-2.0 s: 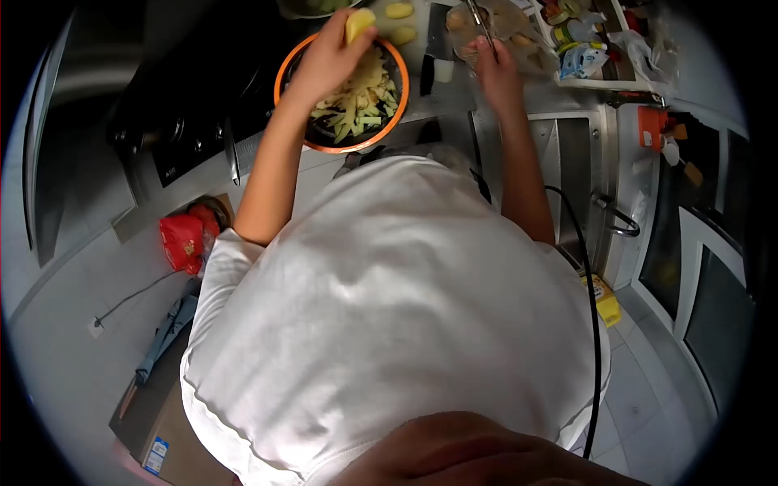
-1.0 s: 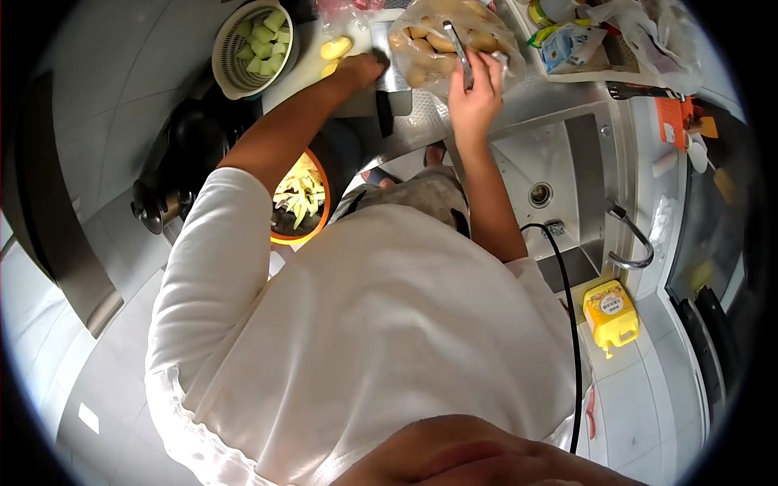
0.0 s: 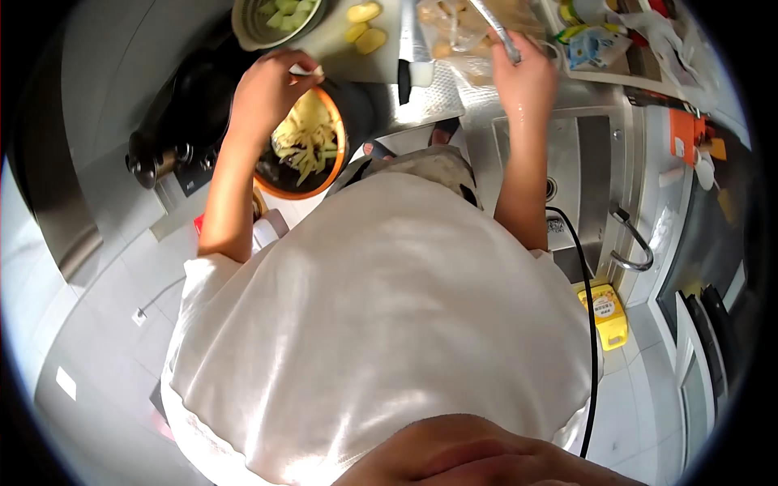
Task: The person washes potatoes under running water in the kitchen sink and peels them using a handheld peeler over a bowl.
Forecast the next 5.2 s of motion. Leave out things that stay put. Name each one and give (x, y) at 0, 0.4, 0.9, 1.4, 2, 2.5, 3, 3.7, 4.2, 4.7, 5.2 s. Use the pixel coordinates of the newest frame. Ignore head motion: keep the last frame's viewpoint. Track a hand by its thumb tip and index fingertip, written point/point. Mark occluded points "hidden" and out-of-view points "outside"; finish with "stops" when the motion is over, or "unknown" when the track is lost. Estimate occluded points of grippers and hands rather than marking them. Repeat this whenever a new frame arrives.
oval yellow potato: hidden hidden hidden hidden hidden (593, 92) (570, 223) (590, 225) (583, 224) (588, 234) (590, 231)
metal peeler: (497, 29) (520, 36) (552, 62) (550, 92) (547, 101) (560, 196) (575, 215) (590, 236) (593, 239) (599, 242) (600, 243)
clear plastic bag of potatoes: (477, 30) (479, 34) (490, 47) (487, 36) (492, 33) (484, 29) stops
left hand: (318, 80)/(311, 70) (287, 116)/(282, 103) (489, 26)/(505, 2) outside (527, 12)/(517, 16) (598, 111)/(594, 84) (582, 220)/(577, 221) (599, 216)/(597, 223) (595, 223)/(592, 221) (599, 235)/(597, 230) (597, 223)/(595, 233)
right hand: (497, 39)/(501, 33) (516, 43)/(524, 46) (533, 61)/(552, 47) (541, 105)/(542, 100) (539, 112)/(539, 107) (553, 189)/(559, 183) (608, 206)/(617, 200) (586, 235)/(590, 230) (583, 236)/(589, 230) (592, 241)/(592, 234) (593, 240)/(595, 231)

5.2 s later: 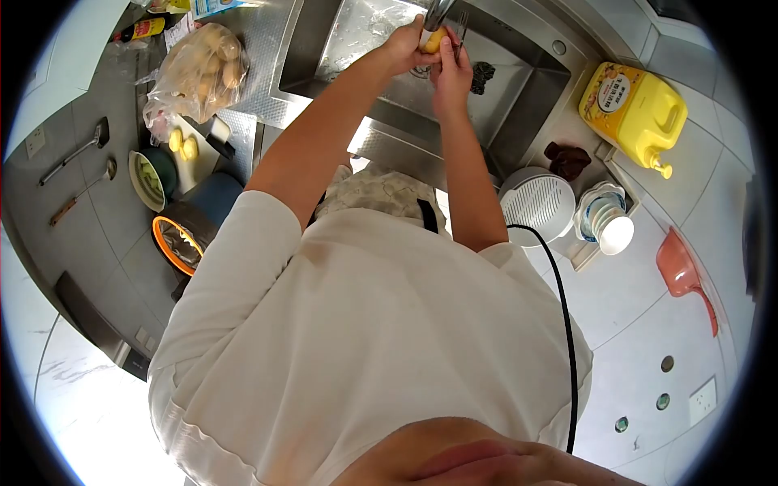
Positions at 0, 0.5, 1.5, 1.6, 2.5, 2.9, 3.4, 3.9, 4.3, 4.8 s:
oval yellow potato: (434, 40) (421, 43) (391, 96) (392, 94) (405, 69) (198, 197) (182, 286) (179, 289) (180, 280) (185, 274)
metal peeler: (462, 32) (448, 27) (451, 62) (446, 71) (447, 79) (268, 101) (177, 279) (168, 258) (178, 281) (173, 282)
left hand: (430, 24)/(450, 32) (424, 14)/(438, 28) (404, 88)/(401, 72) (410, 84)/(408, 66) (413, 84)/(409, 68) (198, 191)/(197, 177) (183, 284)/(183, 277) (183, 289)/(177, 280) (186, 279)/(184, 273) (189, 272)/(180, 264)
right hand: (442, 41)/(440, 31) (434, 21)/(433, 21) (444, 59)/(442, 60) (439, 79)/(436, 80) (440, 90)/(440, 94) (274, 113)/(277, 107) (181, 281)/(183, 272) (170, 262)/(175, 251) (180, 281)/(181, 273) (174, 283)/(177, 273)

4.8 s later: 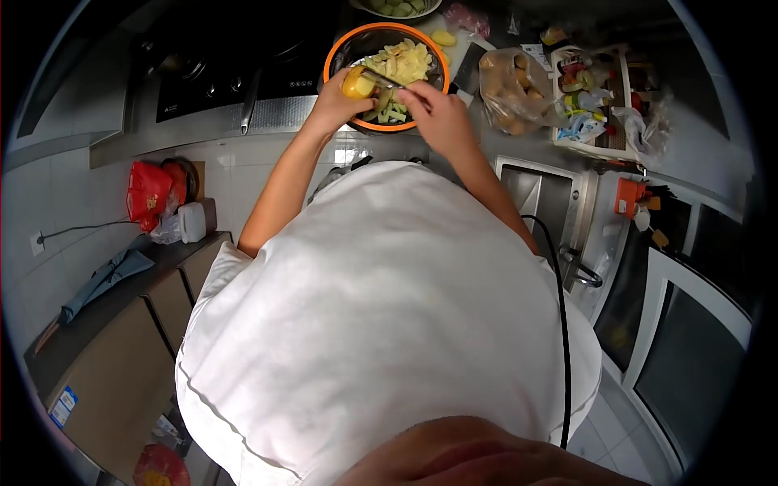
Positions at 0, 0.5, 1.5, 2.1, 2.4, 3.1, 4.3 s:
metal peeler: (385, 81) (405, 81) (415, 80) (418, 76) (392, 87) (384, 88) (415, 77)
right hand: (401, 94)/(406, 97) (415, 95)/(420, 100) (421, 92)/(430, 95) (420, 91)/(432, 95) (403, 104)/(415, 110) (396, 104)/(408, 110) (422, 92)/(434, 104)

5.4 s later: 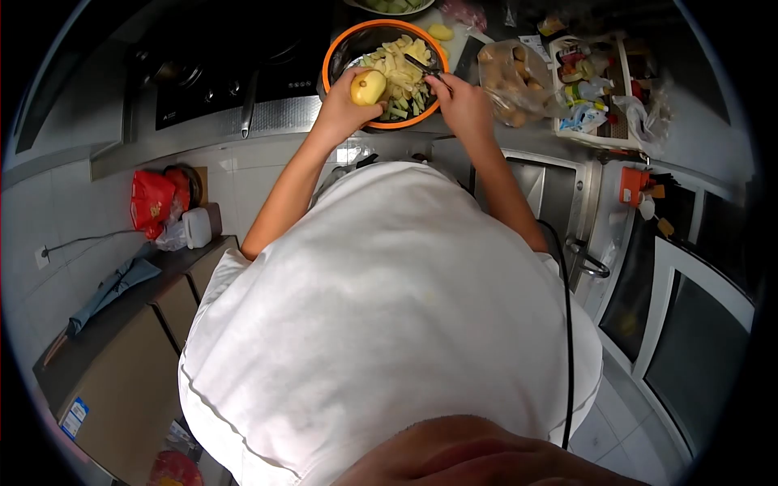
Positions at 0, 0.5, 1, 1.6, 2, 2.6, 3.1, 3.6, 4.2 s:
metal peeler: (423, 67) (409, 69) (398, 73) (418, 63) (379, 81) (377, 87) (410, 78) (409, 77) (403, 79)
left hand: (381, 104)/(373, 71) (379, 106)/(375, 80) (379, 106)/(378, 88) (381, 103)/(379, 80) (381, 99)/(372, 78) (379, 93)/(372, 75) (381, 106)/(372, 81) (385, 120)/(382, 98) (382, 118)/(381, 95)
right hand: (428, 80)/(441, 92) (416, 80)/(423, 86) (403, 86)/(414, 93) (426, 78)/(433, 83) (392, 97)/(407, 105) (392, 103)/(404, 109) (418, 92)/(435, 105) (412, 90)/(429, 99) (412, 90)/(430, 98)

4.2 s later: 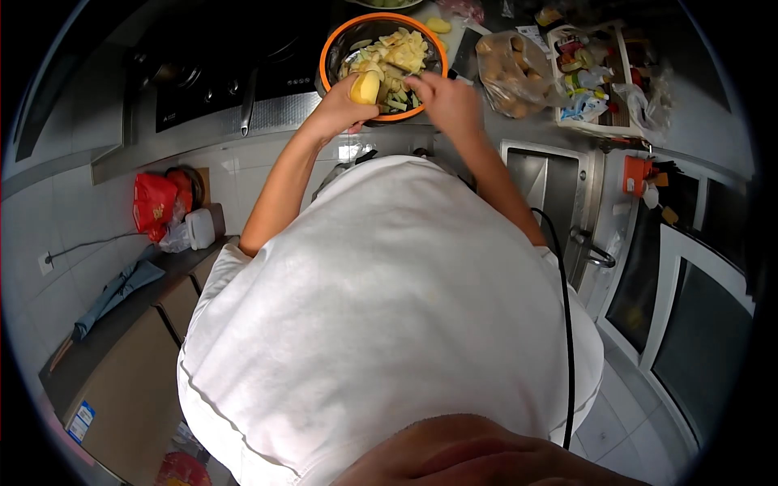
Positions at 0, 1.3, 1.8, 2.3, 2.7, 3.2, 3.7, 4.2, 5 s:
metal peeler: (401, 70) (402, 73) (404, 72) (401, 78) (390, 80) (391, 59) (398, 65) (377, 83) (383, 76)
left hand: (381, 110)/(379, 87) (368, 111)/(364, 89) (372, 109)/(367, 83) (367, 99)/(351, 83) (369, 92)/(353, 78) (362, 89)/(358, 70) (366, 73)/(354, 52) (385, 96)/(372, 74) (377, 98)/(357, 81)
right hand: (411, 81)/(429, 88) (410, 88)/(424, 102) (415, 90)/(425, 104) (407, 91)/(420, 104) (398, 94)/(411, 107) (390, 86)/(383, 82) (387, 92)/(387, 75) (394, 97)/(396, 91) (396, 89)/(403, 85)

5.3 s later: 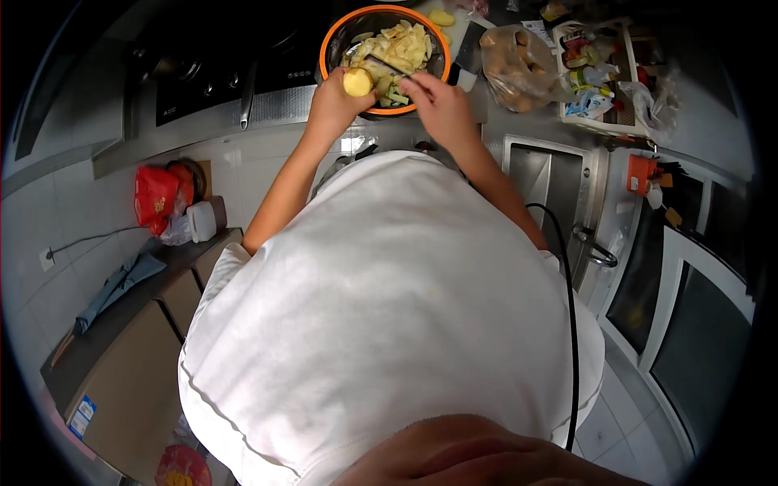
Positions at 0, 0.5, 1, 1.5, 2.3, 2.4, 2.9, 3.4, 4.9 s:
metal peeler: (390, 67) (398, 62) (404, 64) (379, 68) (405, 64) (402, 68) (401, 66) (405, 66) (407, 64)
left hand: (376, 91)/(355, 76) (377, 83)/(353, 64) (374, 79)/(349, 60) (369, 87)/(350, 67) (366, 87)/(347, 66) (364, 82)/(344, 63) (368, 88)/(345, 67) (373, 90)/(352, 72) (384, 92)/(372, 79)
right hand: (408, 79)/(411, 81) (409, 76)/(411, 82) (413, 78)/(417, 84) (394, 81)/(407, 89) (412, 79)/(421, 90) (410, 85)/(417, 95) (408, 79)/(418, 92) (411, 78)/(422, 91) (414, 76)/(426, 87)

